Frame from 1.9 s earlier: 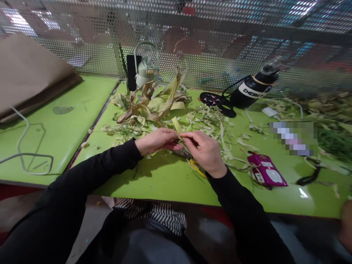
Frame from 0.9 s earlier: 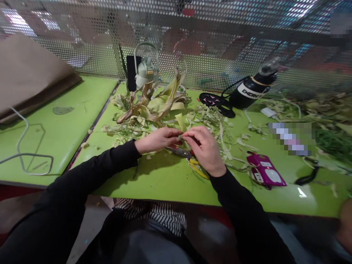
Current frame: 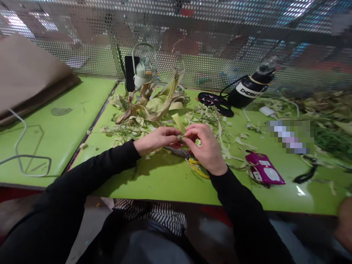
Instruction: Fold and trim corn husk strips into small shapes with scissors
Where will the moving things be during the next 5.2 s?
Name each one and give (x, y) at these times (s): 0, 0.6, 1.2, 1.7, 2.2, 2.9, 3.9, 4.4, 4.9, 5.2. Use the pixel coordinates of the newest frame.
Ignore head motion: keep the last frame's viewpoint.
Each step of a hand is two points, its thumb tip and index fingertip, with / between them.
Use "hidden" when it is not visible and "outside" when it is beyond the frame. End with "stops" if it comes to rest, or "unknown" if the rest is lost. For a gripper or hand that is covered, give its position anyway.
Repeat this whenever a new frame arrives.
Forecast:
knotted pale green corn husk strips: (181, 136) (183, 131) (182, 135) (188, 137) (186, 133) (182, 136) (190, 149) (180, 126) (180, 131) (179, 126)
left hand: (179, 140)/(184, 139) (180, 136)/(181, 133) (179, 138)/(178, 136) (180, 142)/(181, 140) (190, 148)/(191, 139) (192, 149)/(182, 149) (195, 157)/(182, 165) (179, 123)/(186, 126) (187, 137)/(191, 126) (183, 130)/(185, 125)
right hand: (185, 137)/(186, 136) (187, 134)/(185, 119) (186, 129)/(187, 134) (196, 125)/(196, 129) (188, 130)/(187, 133) (189, 130)/(185, 132) (188, 131)/(188, 137) (190, 131)/(190, 140) (176, 146)/(179, 153) (188, 131)/(191, 131)

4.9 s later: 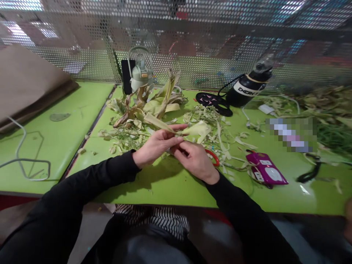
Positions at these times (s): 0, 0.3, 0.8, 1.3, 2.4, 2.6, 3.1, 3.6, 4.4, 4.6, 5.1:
knotted pale green corn husk strips: (177, 133) (175, 128) (177, 131) (179, 136) (180, 153) (172, 157) (173, 161) (166, 157) (162, 174) (160, 166) (163, 175)
left hand: (184, 139)/(187, 127) (180, 132)/(181, 127) (186, 134)/(177, 132) (181, 133)/(180, 143) (184, 156)/(177, 162) (185, 168)/(171, 172) (178, 166)/(170, 176) (163, 156)/(169, 155) (165, 175)/(167, 170) (162, 170)/(165, 164) (164, 171)/(162, 186)
right hand: (173, 148)/(176, 155) (185, 133)/(188, 132) (199, 127)/(203, 122) (186, 137)/(185, 141) (195, 135)/(187, 144) (172, 152)/(171, 149) (173, 151)/(178, 156) (214, 141)/(204, 141) (160, 191)/(164, 202) (168, 180)/(169, 181) (168, 172)/(166, 170)

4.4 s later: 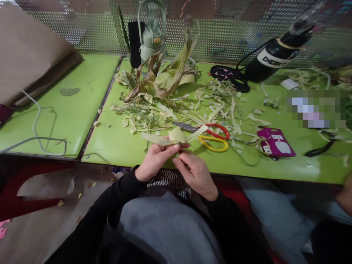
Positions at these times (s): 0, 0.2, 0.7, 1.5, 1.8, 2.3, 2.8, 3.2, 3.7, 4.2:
knotted pale green corn husk strips: (177, 144) (176, 136) (178, 145) (181, 145) (183, 142) (181, 131) (187, 111) (188, 111) (186, 117) (187, 118)
left hand: (182, 143)/(182, 140) (179, 138)/(180, 135) (181, 139)/(177, 154) (185, 140)/(180, 148) (184, 141)/(182, 148) (185, 130)/(184, 135) (188, 111)/(187, 116) (184, 113)/(187, 120) (191, 116)/(188, 124) (189, 119)/(189, 122)
right hand: (175, 158)/(178, 167) (184, 148)/(184, 151) (184, 142)/(181, 141) (187, 139)/(186, 140) (186, 136)/(186, 138) (183, 125)/(183, 129) (188, 106)/(189, 111) (186, 109)/(188, 113) (187, 110)/(188, 111) (194, 106)/(191, 118)

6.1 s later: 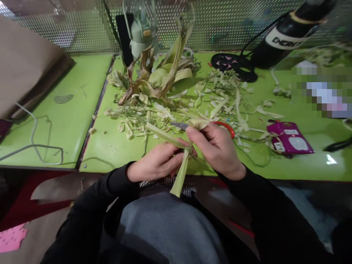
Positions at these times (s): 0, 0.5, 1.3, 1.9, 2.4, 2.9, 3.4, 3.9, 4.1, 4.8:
knotted pale green corn husk strips: (188, 148) (189, 129) (190, 102) (186, 112) (190, 106) (190, 109) (189, 111) (191, 101) (192, 100) (190, 106)
left hand: (188, 156)/(192, 158) (190, 136)/(190, 135) (189, 106)/(187, 103) (189, 116)/(184, 118) (190, 113)/(188, 110) (182, 114)/(187, 109) (183, 113)/(189, 111) (189, 109)/(191, 101) (187, 96)/(192, 95) (188, 108)/(185, 104)
right hand: (186, 128)/(192, 141) (182, 100)/(194, 112) (193, 104)/(194, 99) (190, 115)/(186, 120) (200, 104)/(204, 101) (187, 116)/(192, 126) (183, 121)/(186, 130) (196, 106)/(195, 105) (200, 104)/(197, 103) (188, 110)/(192, 97)

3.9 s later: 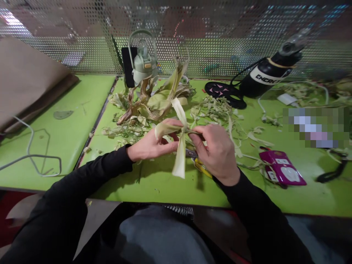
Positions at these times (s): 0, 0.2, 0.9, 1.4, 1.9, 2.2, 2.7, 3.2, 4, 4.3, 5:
knotted pale green corn husk strips: (185, 130) (186, 129) (183, 134) (192, 140) (185, 138) (188, 138) (186, 137) (183, 140) (182, 141) (186, 142) (187, 146)
left hand: (182, 140)/(185, 130) (181, 128)/(185, 124) (182, 137)/(179, 131) (166, 115)/(185, 136) (188, 143)/(183, 153) (188, 145)/(185, 155) (186, 146)/(182, 144) (192, 146)/(184, 146) (181, 139)/(188, 145) (185, 145)/(186, 148) (187, 154)/(192, 157)
right hand: (190, 135)/(189, 134) (193, 134)/(191, 132) (182, 139)/(186, 125) (191, 135)/(193, 138) (185, 135)/(182, 136) (190, 132)/(191, 136) (186, 133)/(188, 132) (188, 134)/(195, 153) (194, 128)/(195, 148) (198, 128)/(196, 146) (185, 138)/(182, 139)

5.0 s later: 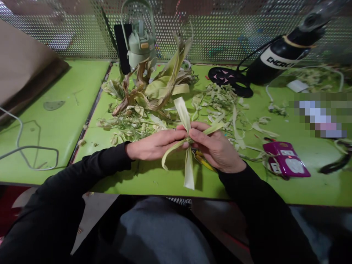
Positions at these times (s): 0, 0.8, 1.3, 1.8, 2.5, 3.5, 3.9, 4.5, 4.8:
knotted pale green corn husk strips: (189, 138) (181, 123) (185, 135) (181, 117) (185, 123) (177, 126) (179, 126) (172, 116) (177, 127)
left hand: (188, 146)/(193, 150) (184, 127)/(179, 134) (188, 137)/(178, 146) (180, 123)/(180, 125) (182, 128)/(183, 126) (177, 129)/(179, 130) (184, 134)/(183, 135) (174, 118)/(174, 121) (180, 128)/(178, 129)
right hand: (187, 129)/(183, 130) (192, 126)/(190, 130) (181, 149)/(190, 160) (184, 130)/(187, 119) (190, 129)/(187, 125) (187, 126)/(186, 125) (185, 124)/(188, 126) (186, 132)/(180, 126) (183, 135)/(177, 129)

